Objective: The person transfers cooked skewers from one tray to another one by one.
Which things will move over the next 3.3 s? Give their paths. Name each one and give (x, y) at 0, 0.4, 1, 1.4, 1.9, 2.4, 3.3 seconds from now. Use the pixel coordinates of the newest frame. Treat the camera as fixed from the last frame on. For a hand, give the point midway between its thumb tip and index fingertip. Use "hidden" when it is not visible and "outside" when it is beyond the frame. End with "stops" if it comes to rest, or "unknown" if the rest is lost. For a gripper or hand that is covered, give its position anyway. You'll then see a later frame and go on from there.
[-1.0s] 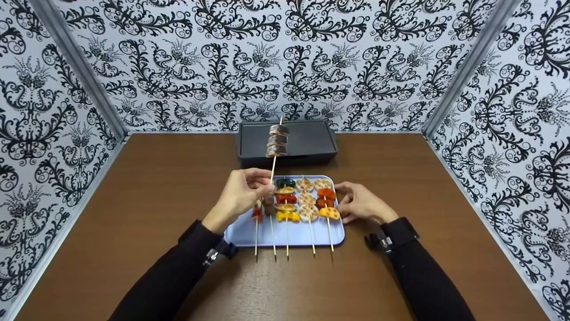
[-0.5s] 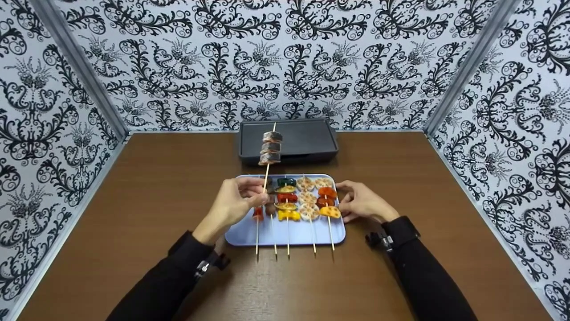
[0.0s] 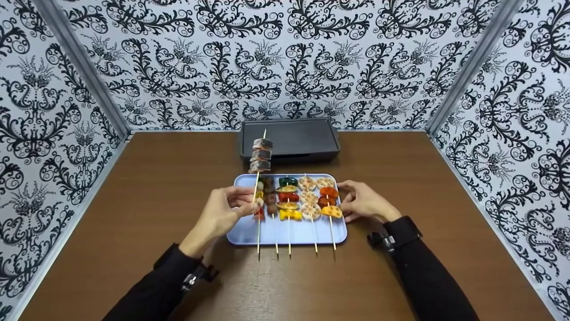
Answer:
skewer of silver-skinned fish pieces: (259, 165) (253, 173) (247, 190) (244, 200) (242, 207) stops
left hand: (259, 202) (251, 210) (244, 227) (241, 237) (240, 241) (239, 243) (242, 246)

